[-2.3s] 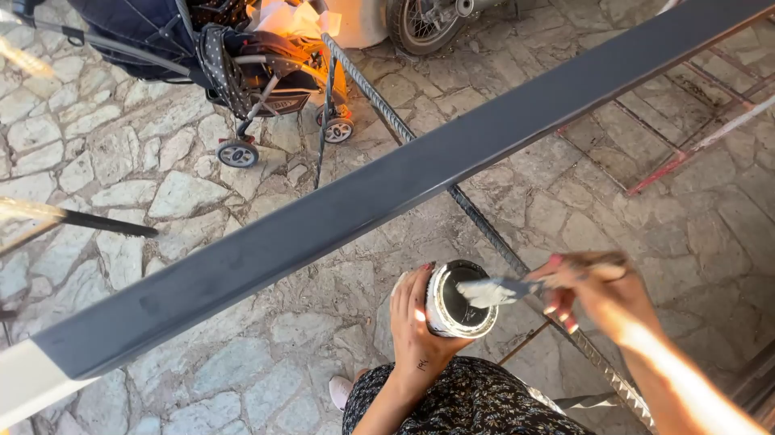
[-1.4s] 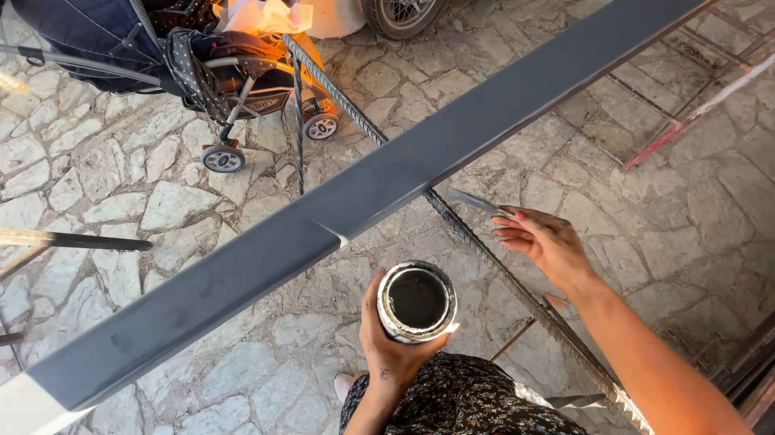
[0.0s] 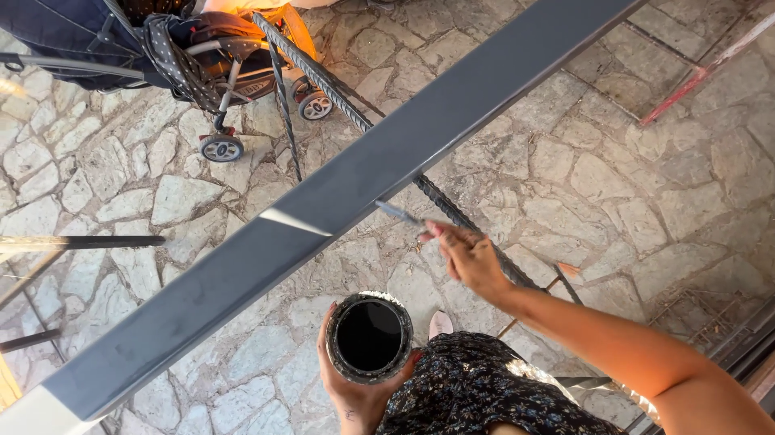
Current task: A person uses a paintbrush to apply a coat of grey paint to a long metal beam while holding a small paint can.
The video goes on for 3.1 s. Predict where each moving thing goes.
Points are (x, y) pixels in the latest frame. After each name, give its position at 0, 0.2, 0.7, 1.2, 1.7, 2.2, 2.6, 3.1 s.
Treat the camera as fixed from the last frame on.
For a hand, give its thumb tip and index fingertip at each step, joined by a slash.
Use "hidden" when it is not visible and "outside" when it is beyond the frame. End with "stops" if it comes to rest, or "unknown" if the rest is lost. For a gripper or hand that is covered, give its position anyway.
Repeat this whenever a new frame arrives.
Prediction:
small paint can: (369, 337) (366, 344) (370, 349) (363, 346) (360, 346) (352, 350) (349, 355) (342, 349)
paintbrush with wooden handle: (418, 224) (486, 181) (457, 213) (428, 219) (439, 214) (483, 173) (429, 203) (444, 204)
left hand: (414, 351)/(329, 311) (412, 357)/(325, 319) (419, 363)/(331, 320) (411, 361)/(323, 320) (408, 362)/(320, 322) (399, 363)/(313, 327) (395, 367)/(309, 332) (387, 368)/(301, 324)
right hand: (439, 233)/(424, 225) (501, 189)/(487, 182) (472, 215)/(455, 209) (440, 226)/(425, 224) (445, 222)/(432, 215) (495, 177)/(477, 175) (443, 204)/(431, 201) (457, 211)/(448, 198)

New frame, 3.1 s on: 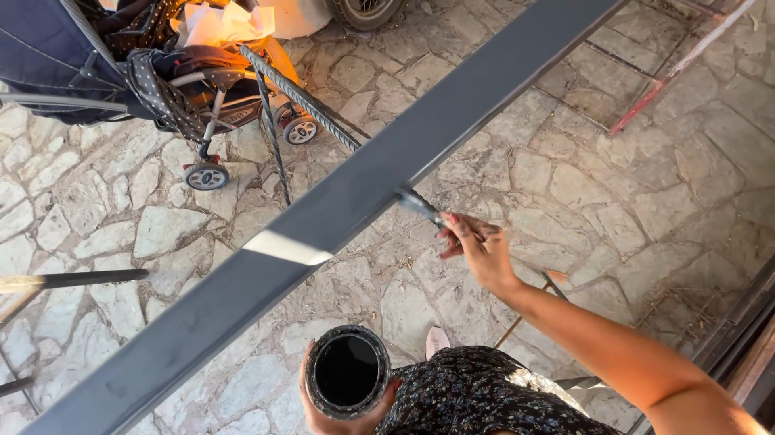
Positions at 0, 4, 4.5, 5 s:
paintbrush with wooden handle: (438, 220) (471, 154) (665, 176) outside
right hand: (451, 225)/(441, 214) (480, 153)/(472, 153) (688, 196)/(671, 180) outside

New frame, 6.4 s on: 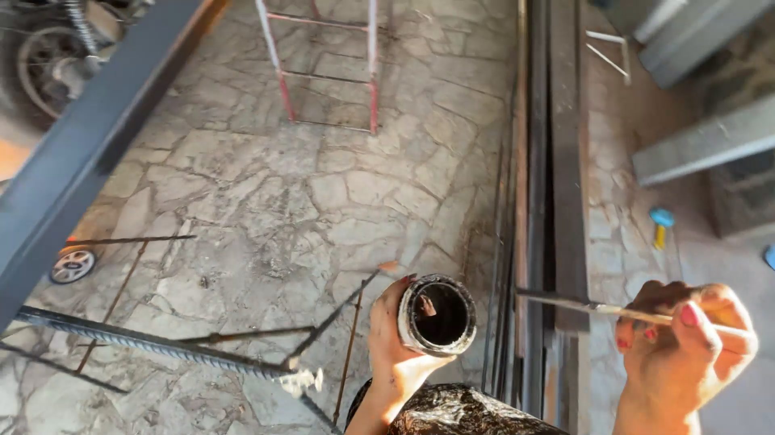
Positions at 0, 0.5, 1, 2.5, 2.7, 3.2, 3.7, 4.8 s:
small paint can: (436, 315) (421, 159) (399, 80) (169, 114) (175, 122) (202, 158) (204, 217) (207, 249)
paintbrush with wooden handle: (618, 312) (459, 119) (410, 40) (209, 57) (234, 80) (234, 100) (214, 87) (170, 150)
left hand: (460, 341)/(409, 283) (441, 171)/(389, 142) (418, 79)/(368, 81) (200, 112)/(130, 119) (203, 117)/(134, 130) (233, 157)/(161, 169) (235, 203)/(161, 235) (239, 235)/(163, 266)
right hand: (680, 308)/(671, 322) (456, 109)/(477, 117) (399, 43)/(418, 41) (205, 35)/(211, 49) (239, 61)/(236, 71) (247, 97)/(235, 105) (223, 99)/(213, 93) (182, 158)/(179, 159)

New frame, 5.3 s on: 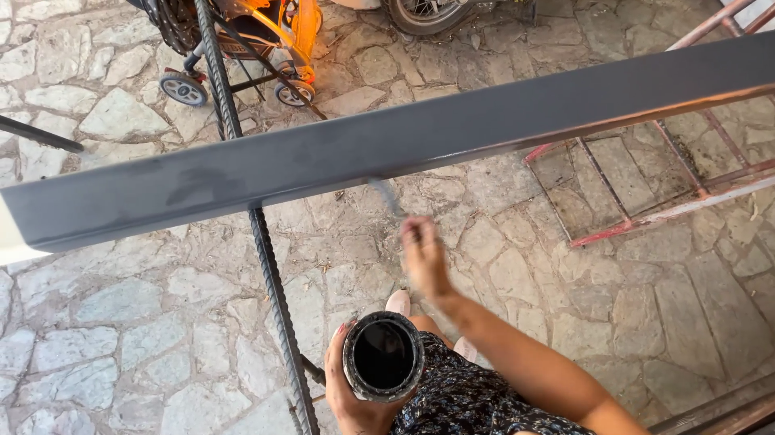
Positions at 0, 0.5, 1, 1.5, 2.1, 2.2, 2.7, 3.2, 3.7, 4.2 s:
small paint can: (383, 356) (398, 348) (416, 339) (449, 315) (470, 247) (460, 232) (420, 159) (493, 155) (560, 214) (569, 231)
paintbrush with wooden handle: (401, 214) (422, 220) (535, 176) (607, 167) (586, 157) (500, 182) (596, 162) (676, 216) outside (622, 234)
left hand: (416, 370)/(343, 332) (433, 358)/(357, 322) (455, 358)/(379, 308) (484, 333)/(414, 285) (507, 272)/(433, 212) (502, 258)/(422, 197) (463, 193)/(384, 114) (512, 198)/(469, 110) (565, 252)/(550, 168) (572, 259)/(559, 188)
right hand: (409, 232)/(404, 226) (445, 229)/(439, 225) (534, 193)/(529, 186) (597, 180)/(594, 176) (580, 176)/(573, 177) (509, 197)/(502, 201) (591, 177)/(584, 177) (679, 232)/(690, 222) outside (629, 233)/(627, 231)

